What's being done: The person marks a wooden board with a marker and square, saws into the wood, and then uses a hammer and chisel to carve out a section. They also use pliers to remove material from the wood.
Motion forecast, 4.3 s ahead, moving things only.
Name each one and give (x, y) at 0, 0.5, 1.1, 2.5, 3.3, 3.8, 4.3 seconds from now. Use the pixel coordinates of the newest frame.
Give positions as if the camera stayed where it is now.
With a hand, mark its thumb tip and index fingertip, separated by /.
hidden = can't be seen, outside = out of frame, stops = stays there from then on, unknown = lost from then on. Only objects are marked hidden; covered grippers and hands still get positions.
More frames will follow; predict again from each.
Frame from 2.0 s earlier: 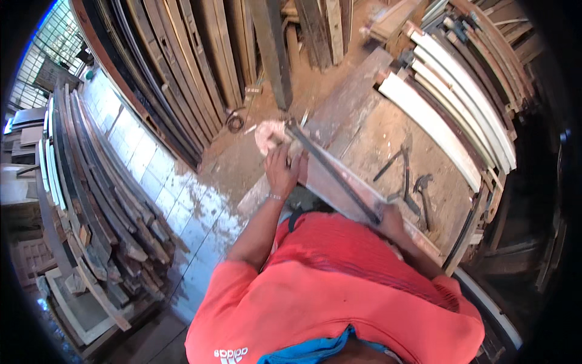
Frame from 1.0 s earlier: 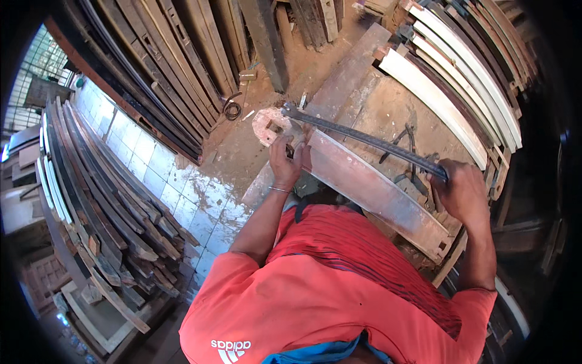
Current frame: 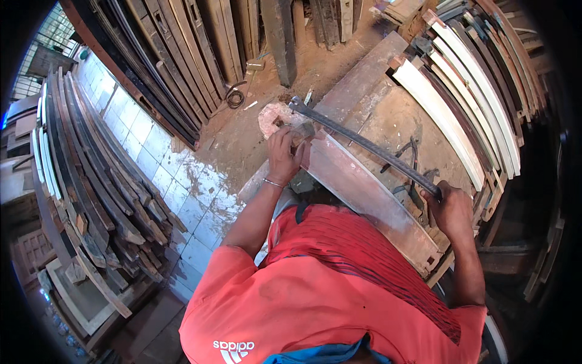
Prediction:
long steel crowbar: (368, 146) (372, 139) (367, 131) (381, 168) stops
pink and white mortised plank: (356, 184) (355, 182) (352, 179) (386, 211) stops
small notched wooden block: (303, 134) (304, 131) (294, 127) (309, 122) (333, 107) (359, 131) (356, 136)
left hand: (301, 145)/(295, 132) (303, 142)/(294, 126) (299, 140)/(289, 124) (304, 139)/(295, 120) (334, 121)/(324, 103) (350, 158)/(351, 135) (355, 157)/(351, 133)
right hand: (426, 195)/(442, 195) (427, 184)/(443, 182) (429, 185)/(442, 184) (354, 107)/(356, 99) (397, 228)/(400, 225) (323, 276)/(328, 278) (288, 310)/(287, 313)

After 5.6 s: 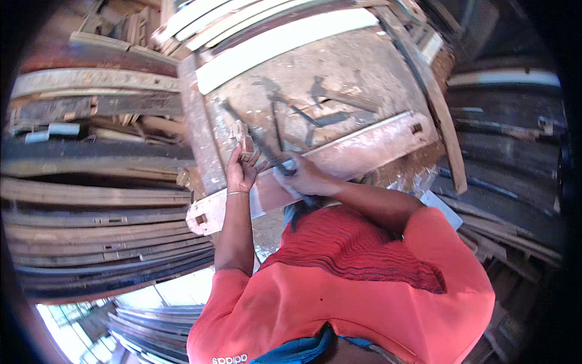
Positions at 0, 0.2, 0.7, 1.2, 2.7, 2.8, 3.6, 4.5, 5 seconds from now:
long steel crowbar: (266, 153) (262, 154) (295, 148) (377, 152) (373, 160) (373, 158) (359, 157) (362, 153) (373, 159)
small notched wooden block: (244, 142) (247, 132) (313, 134) (413, 180) (396, 156) (398, 154) (401, 156) (399, 152) (401, 158)
left hand: (234, 147)/(243, 145) (242, 136)/(250, 134) (308, 154)/(303, 141) (347, 173)/(349, 163) (341, 194)/(321, 192) (340, 193)/(319, 191) (319, 182)/(309, 144) (320, 181)/(310, 173) (341, 191)/(318, 187)
right hand: (283, 183)/(284, 158) (275, 177)/(273, 166) (318, 150)/(307, 137) (418, 182)/(417, 175) (389, 159)/(396, 154) (391, 158)/(396, 154) (396, 158)/(401, 154) (393, 155)/(404, 149) (401, 158)/(399, 158)

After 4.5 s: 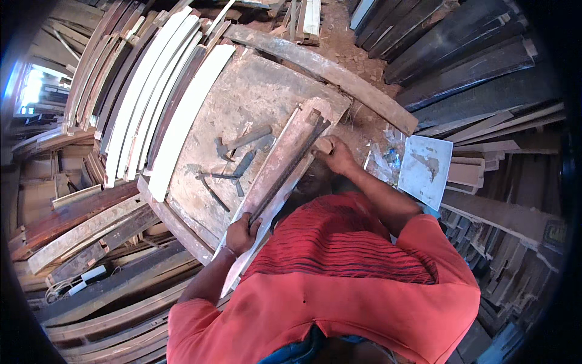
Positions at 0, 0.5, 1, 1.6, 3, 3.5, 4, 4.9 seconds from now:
long steel crowbar: (286, 173) (286, 178) (297, 175) (284, 176) (261, 150) (258, 136) (255, 158) (273, 167)
small notched wooden block: (322, 146) (326, 149) (323, 148) (326, 103) (306, 141) (306, 129) stops
left hand: (260, 222)/(252, 219) (255, 232)/(242, 237) (270, 218)/(265, 220) (268, 233)/(265, 236) (227, 189)/(217, 206) (214, 175)/(199, 196) (214, 208)/(206, 217) (249, 216)/(231, 198)
right hand: (316, 153)/(325, 138) (323, 151)/(327, 150) (325, 150)/(325, 152) (337, 103)/(314, 109) (315, 147)/(317, 129) (307, 135)/(317, 120) (307, 132)/(320, 118) (307, 130)/(317, 119)

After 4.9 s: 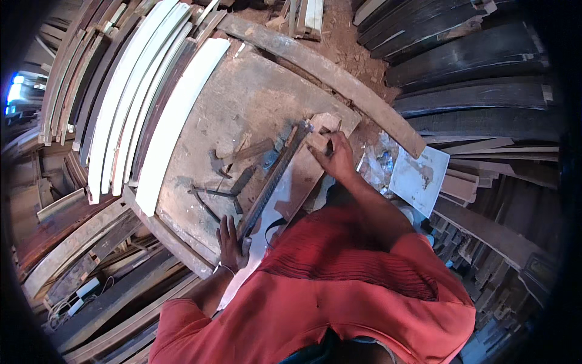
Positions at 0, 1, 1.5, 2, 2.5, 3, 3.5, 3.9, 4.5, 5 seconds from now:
long steel crowbar: (273, 182) (253, 189) (254, 192) (257, 187) (268, 185) (263, 189) (255, 188) (269, 187) (270, 182) (257, 203)
small notched wooden block: (317, 143) (312, 143) (311, 141) (310, 141) (310, 140) (310, 142) (308, 143) (307, 142) (297, 163) (297, 163)
left hand: (250, 236)/(228, 216) (226, 251)/(212, 250) (225, 259)/(208, 259) (227, 251)/(213, 257) (241, 244)/(233, 248) (232, 253)/(222, 263) (217, 253)/(203, 256) (249, 254)/(240, 254) (253, 242)/(250, 241) (254, 262)/(253, 263)
right hand: (314, 147)/(325, 134) (313, 144)/(323, 132) (313, 154)/(318, 129) (314, 152)/(317, 130) (313, 153)/(319, 132) (309, 152)/(319, 132) (301, 153)/(315, 139) (300, 154)/(316, 139) (305, 170)/(313, 147) (304, 91)/(299, 81)

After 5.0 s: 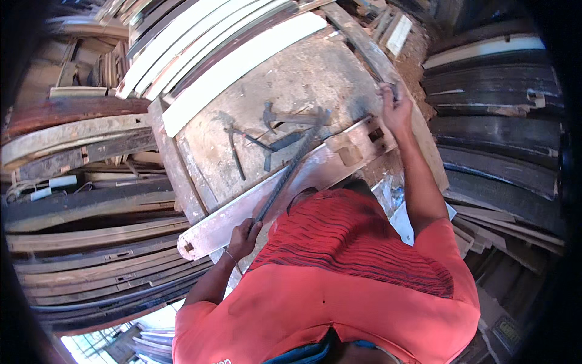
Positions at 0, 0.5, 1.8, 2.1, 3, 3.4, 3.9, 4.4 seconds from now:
long steel crowbar: (290, 168) (229, 119) (218, 125) stops
pink and white mortised plank: (289, 185) (289, 185) (289, 185) (289, 185) (271, 198) (282, 189) (282, 192) (277, 214)
small notched wooden block: (344, 150) (344, 150) (344, 150) (344, 150) (348, 116) (301, 74) stops
left hand: (259, 223)/(255, 224) (208, 158)/(202, 162) (305, 256)/(303, 252) (296, 258)/(295, 253) (249, 227)/(241, 218) (261, 198)/(245, 186) (261, 209)/(240, 201) (246, 232)/(241, 234)
right hand: (384, 91)/(383, 82) (381, 181)/(386, 172) (398, 275)/(400, 276) (375, 270)/(377, 270) (342, 134)/(356, 120) (318, 111)/(328, 99) (344, 168)/(344, 176) (354, 177)/(346, 177)

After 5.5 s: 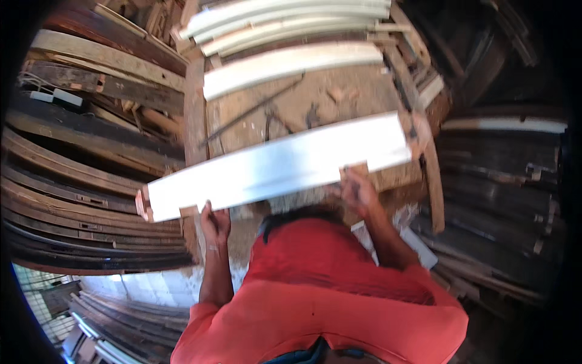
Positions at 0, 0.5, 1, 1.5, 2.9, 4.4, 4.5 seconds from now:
pink and white mortised plank: (284, 167) (295, 60) outside outside hidden hidden hidden
left hand: (208, 203)/(210, 193) (231, 94)/(235, 89) (241, 99)/(234, 94) (284, 257)/(285, 253) outside outside outside
right hand: (348, 171)/(339, 164) (399, 72)/(390, 70) (341, 101)/(330, 111) (324, 184)/(322, 186) (169, 309)/(174, 301) (131, 359)/(132, 354) outside/(129, 362)

